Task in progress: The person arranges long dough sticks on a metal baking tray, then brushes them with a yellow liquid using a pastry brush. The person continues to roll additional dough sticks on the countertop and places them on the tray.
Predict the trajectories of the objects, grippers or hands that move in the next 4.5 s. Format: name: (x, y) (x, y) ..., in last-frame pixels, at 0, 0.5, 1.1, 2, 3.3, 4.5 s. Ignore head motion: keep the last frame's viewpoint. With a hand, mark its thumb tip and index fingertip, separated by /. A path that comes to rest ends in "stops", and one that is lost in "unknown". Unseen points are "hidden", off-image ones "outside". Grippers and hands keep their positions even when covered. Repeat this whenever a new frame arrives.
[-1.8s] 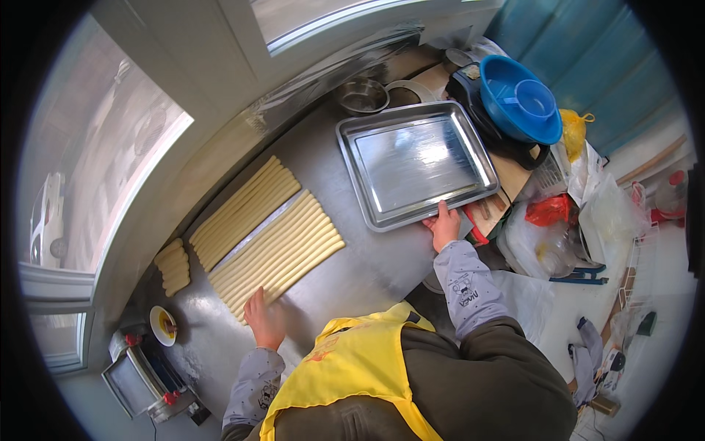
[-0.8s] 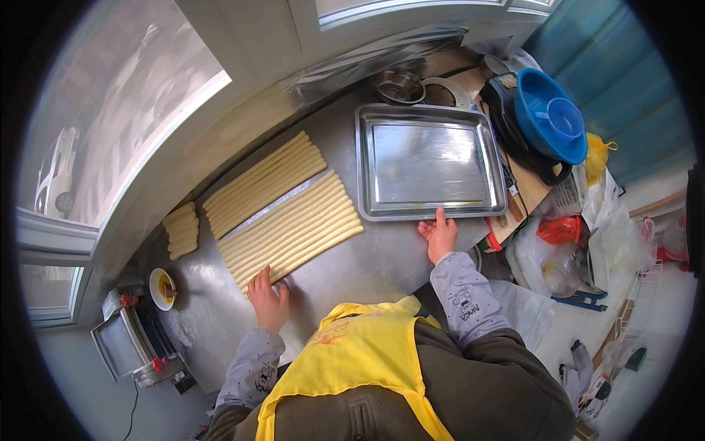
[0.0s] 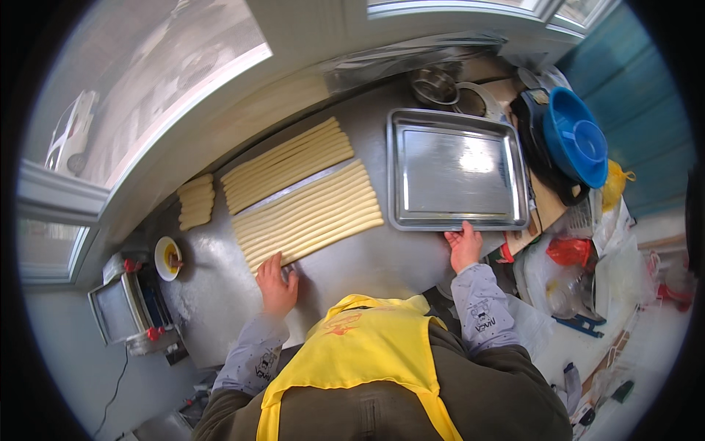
metal baking tray: (457, 171) (458, 172) (469, 179) stops
bunch of long dough sticks: (315, 230) (315, 230) (315, 230) (321, 237) (323, 237) (324, 257)
left hand: (291, 274)/(279, 253) (266, 281)/(254, 269) (253, 285)/(247, 280) (262, 267)/(260, 268) (257, 250)/(255, 254) (258, 264)/(256, 266)
right hand: (465, 221)/(464, 223) (475, 221)/(471, 224) (497, 224)/(491, 229) (386, 210)/(392, 211) (381, 193)/(391, 193) (378, 219)/(387, 219)

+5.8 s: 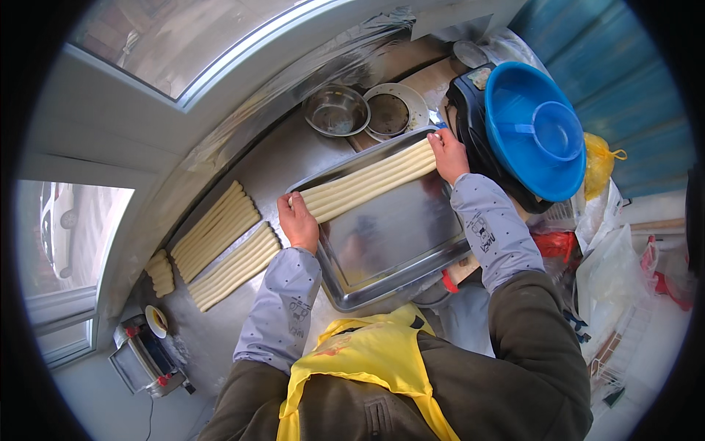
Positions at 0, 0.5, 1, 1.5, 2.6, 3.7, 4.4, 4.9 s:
metal baking tray: (386, 220) (386, 220) (386, 220) (379, 219) (365, 302) (303, 331) stops
bunch of long dough sticks: (369, 181) (368, 182) (368, 183) (367, 184) (367, 184) (296, 285) stops
left hand: (295, 191)/(295, 195) (304, 199)/(298, 197) (309, 227)/(301, 206) (312, 243)/(303, 220) (294, 321)/(286, 316) (248, 337)/(236, 318) (253, 334)/(247, 326) (260, 337)/(251, 328)
right hand: (430, 135)/(435, 138) (424, 142)/(433, 142) (432, 173)/(433, 159) (450, 175)/(456, 161) (452, 264)/(456, 260) (336, 280)/(344, 264) (323, 269)/(317, 243) (331, 268)/(321, 248)

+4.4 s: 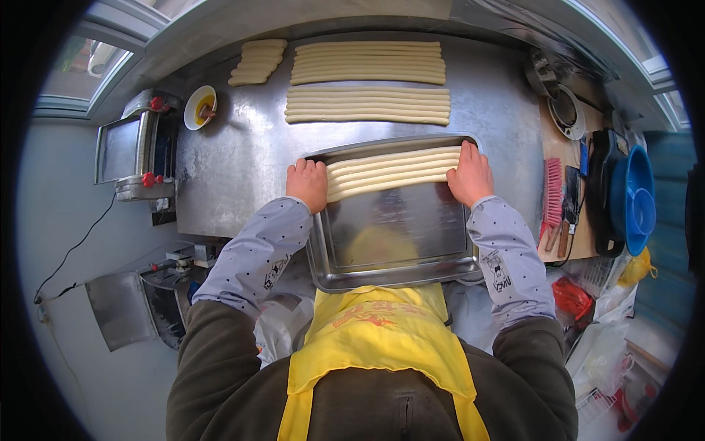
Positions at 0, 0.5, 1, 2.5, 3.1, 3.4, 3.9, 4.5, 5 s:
left hand: (315, 186)/(316, 174) (322, 194)/(320, 178) (332, 196)/(319, 177) (322, 166)/(319, 171) (321, 172)/(314, 171) (320, 177)/(309, 167) (347, 199)/(325, 173) (364, 198)/(349, 162) (360, 200)/(348, 165)
right hand: (456, 169)/(465, 144) (459, 175)/(460, 153) (460, 181)/(460, 157) (460, 153)/(465, 154) (460, 162)/(470, 151) (453, 174)/(468, 152) (444, 178)/(465, 153) (437, 187)/(458, 153) (449, 213)/(465, 181)

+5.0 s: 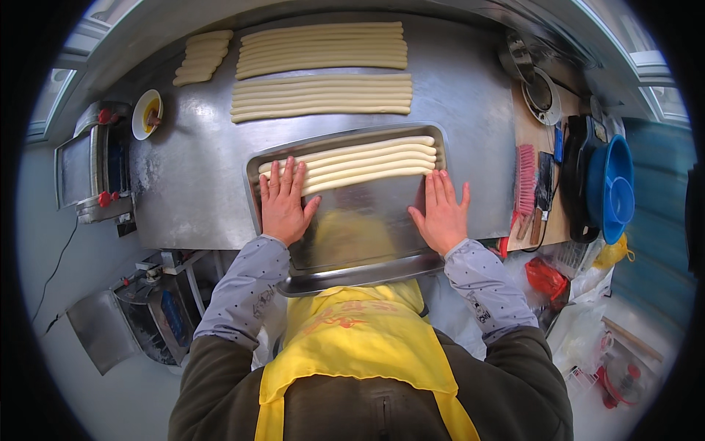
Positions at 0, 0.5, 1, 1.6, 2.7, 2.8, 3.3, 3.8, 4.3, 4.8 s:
left hand: (317, 198)/(301, 163) (334, 203)/(335, 170) unknown
right hand: (413, 206)/(429, 172) (424, 176)/(421, 159) (432, 169)/(428, 156) (426, 182)/(432, 145) (429, 173)/(423, 152) (422, 182)/(415, 160) (411, 193)/(414, 162) (399, 199)/(401, 165) (396, 188)/(410, 149) (404, 181)/(416, 148)

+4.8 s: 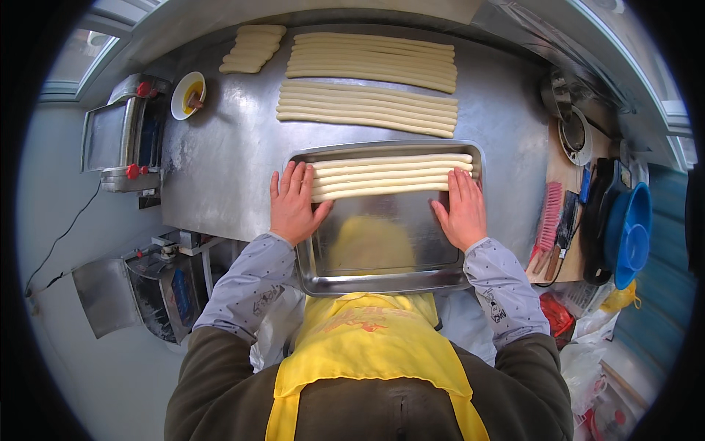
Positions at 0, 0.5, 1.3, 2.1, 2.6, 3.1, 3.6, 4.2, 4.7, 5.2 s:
metal baking tray: (386, 217) (385, 218) (363, 220) stops
bunch of long dough sticks: (388, 175) (370, 178) stops
bunch of long dough sticks: (368, 108) (368, 108) (370, 109) (370, 110) (370, 110) (370, 110) (360, 113) (362, 219) (363, 215) (364, 214)
left hand: (325, 199)/(308, 167) (298, 155)/(292, 156) (285, 102)/(287, 105) (287, 90)/(282, 96) (288, 87)/(282, 92) (294, 86)/(286, 92) (290, 92)/(289, 93) (286, 196)/(289, 195) (286, 193)/(285, 193) (290, 191)/(286, 190)
right hand: (437, 202)/(453, 172) (477, 158)/(482, 152) (457, 123)/(458, 126) (458, 110)/(461, 118) (456, 107)/(463, 113) (450, 104)/(460, 108) (444, 119)/(453, 116) (449, 224)/(453, 217) (444, 216)/(452, 213) (438, 215)/(446, 217)

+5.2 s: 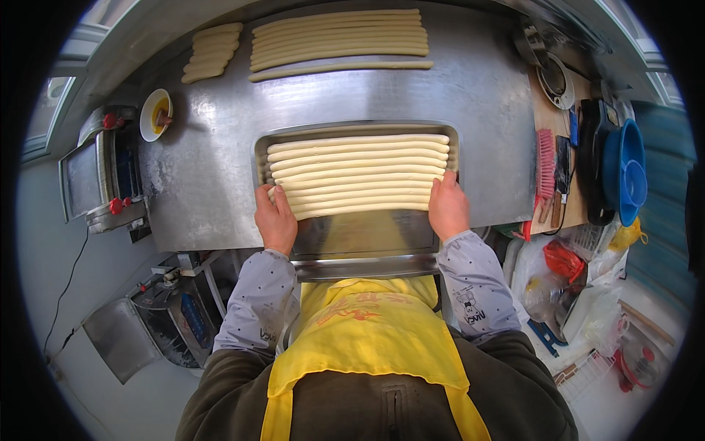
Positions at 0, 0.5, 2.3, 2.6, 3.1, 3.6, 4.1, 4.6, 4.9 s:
left hand: (279, 186)/(274, 187) (286, 203)/(269, 187) (324, 211)/(294, 178) (323, 211)/(295, 178) (320, 204)/(293, 172) (321, 198)/(290, 166) (319, 188)/(286, 158) (264, 112)/(256, 88) (270, 98)/(276, 76)
right hand: (434, 181)/(443, 181) (432, 199)/(446, 180) (412, 210)/(436, 179) (405, 211)/(435, 178) (401, 200)/(428, 165) (402, 195)/(428, 158) (409, 189)/(430, 153) (440, 107)/(444, 86) (426, 86)/(425, 66)

